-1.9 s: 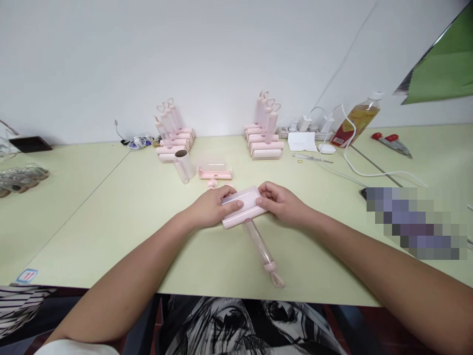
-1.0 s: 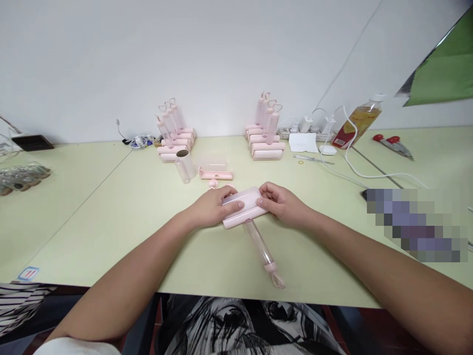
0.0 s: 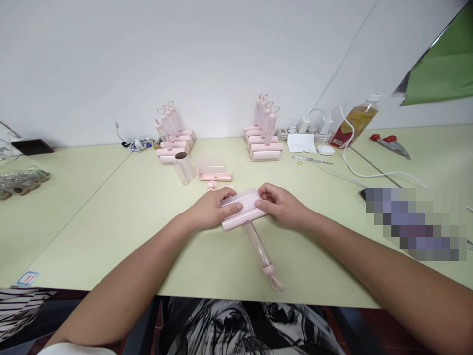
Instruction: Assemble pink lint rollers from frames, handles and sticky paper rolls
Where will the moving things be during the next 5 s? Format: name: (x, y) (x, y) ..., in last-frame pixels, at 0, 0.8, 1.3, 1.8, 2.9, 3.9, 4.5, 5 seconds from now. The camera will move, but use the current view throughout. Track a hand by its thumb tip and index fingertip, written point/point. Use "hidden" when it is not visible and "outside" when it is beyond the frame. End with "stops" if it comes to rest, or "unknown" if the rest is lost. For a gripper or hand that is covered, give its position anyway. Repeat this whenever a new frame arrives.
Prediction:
pink lint roller frame with clear handle: (253, 235) (246, 235) (246, 237) (263, 220) (264, 223) (263, 222) (252, 237) (254, 241)
clear plastic roller cover: (239, 201) (239, 199) (241, 201) (242, 198) (235, 155) (241, 165) stops
left hand: (244, 206)/(240, 203) (236, 193)/(237, 196) (237, 194)/(238, 197) (239, 195)/(237, 189) (240, 160)/(233, 142) (253, 185)/(250, 183) (255, 211)/(252, 202) (257, 211)/(255, 206)
right hand: (255, 203)/(260, 202) (258, 216)/(260, 198) (257, 210)/(262, 200) (255, 200)/(252, 190) (250, 226)/(253, 227) (249, 214)/(251, 214) (255, 208)/(258, 199) (253, 203)/(265, 201)

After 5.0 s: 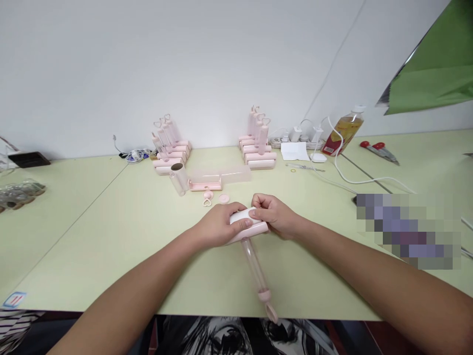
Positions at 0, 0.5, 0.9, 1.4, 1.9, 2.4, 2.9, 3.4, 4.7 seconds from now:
white sticky paper roll: (243, 218) (245, 218) (247, 217) (242, 212) (241, 203) (244, 194) (245, 196) (241, 199) (237, 200)
round pink end cap: hidden hidden hidden hidden hidden (264, 194) (265, 196) (262, 199) (258, 204)
round pink end cap: hidden hidden hidden hidden hidden (225, 193) (225, 195) (220, 197) (213, 196)
left hand: (252, 221)/(251, 215) (254, 218)/(250, 215) (255, 217)/(252, 215) (251, 211)/(246, 212) (243, 212)/(239, 197) (236, 197)/(224, 190) (237, 199)/(224, 192) (229, 191)/(219, 192) (227, 188)/(222, 190)
right hand: (248, 213)/(260, 211) (247, 204)/(260, 207) (247, 203)/(262, 207) (247, 201)/(262, 207) (252, 201)/(250, 193) (259, 190)/(258, 194) (260, 191)/(254, 192) (259, 197)/(251, 197) (258, 202)/(252, 196)

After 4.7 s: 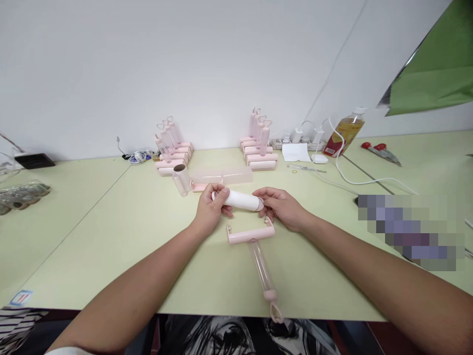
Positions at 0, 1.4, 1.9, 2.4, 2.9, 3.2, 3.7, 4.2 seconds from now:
right hand: (260, 202)/(254, 197) (260, 209)/(252, 201) (257, 210)/(251, 203) (256, 210)/(251, 204) (256, 211)/(250, 205) (256, 211)/(250, 206) (256, 211)/(250, 206) (256, 205)/(248, 200)

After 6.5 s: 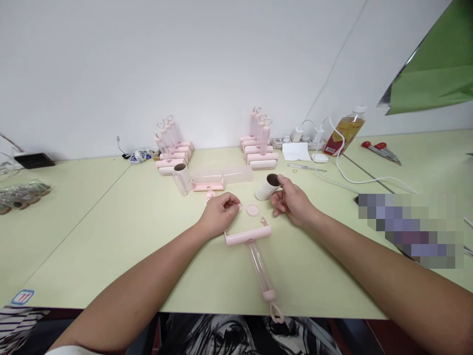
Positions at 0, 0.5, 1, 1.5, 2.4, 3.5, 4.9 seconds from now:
white sticky paper roll: (268, 187) (266, 187) (261, 191) (261, 191) (262, 190) (247, 200) (260, 191)
left hand: (239, 207)/(240, 207) (240, 208)/(242, 208) (241, 210)/(243, 210) (241, 211)/(243, 211) (241, 212)/(244, 212) stops
right hand: (278, 175)/(271, 187) (276, 177)/(269, 187) (268, 181)/(265, 194) (269, 182)/(265, 194) (270, 180)/(264, 191) (257, 197)/(252, 193) (277, 188)/(273, 182)

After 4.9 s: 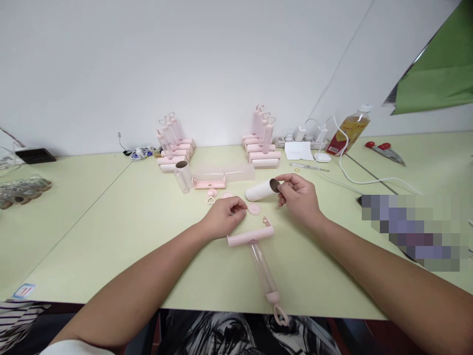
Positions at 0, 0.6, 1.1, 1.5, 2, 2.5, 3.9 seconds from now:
white sticky paper roll: (262, 190) (257, 191) (240, 194) (242, 184) stops
right hand: (279, 187)/(275, 181) (275, 189)/(274, 181) (261, 202)/(257, 197) (257, 207)/(251, 196) (256, 208)/(250, 200) (258, 204)/(254, 200) (257, 204)/(254, 202)

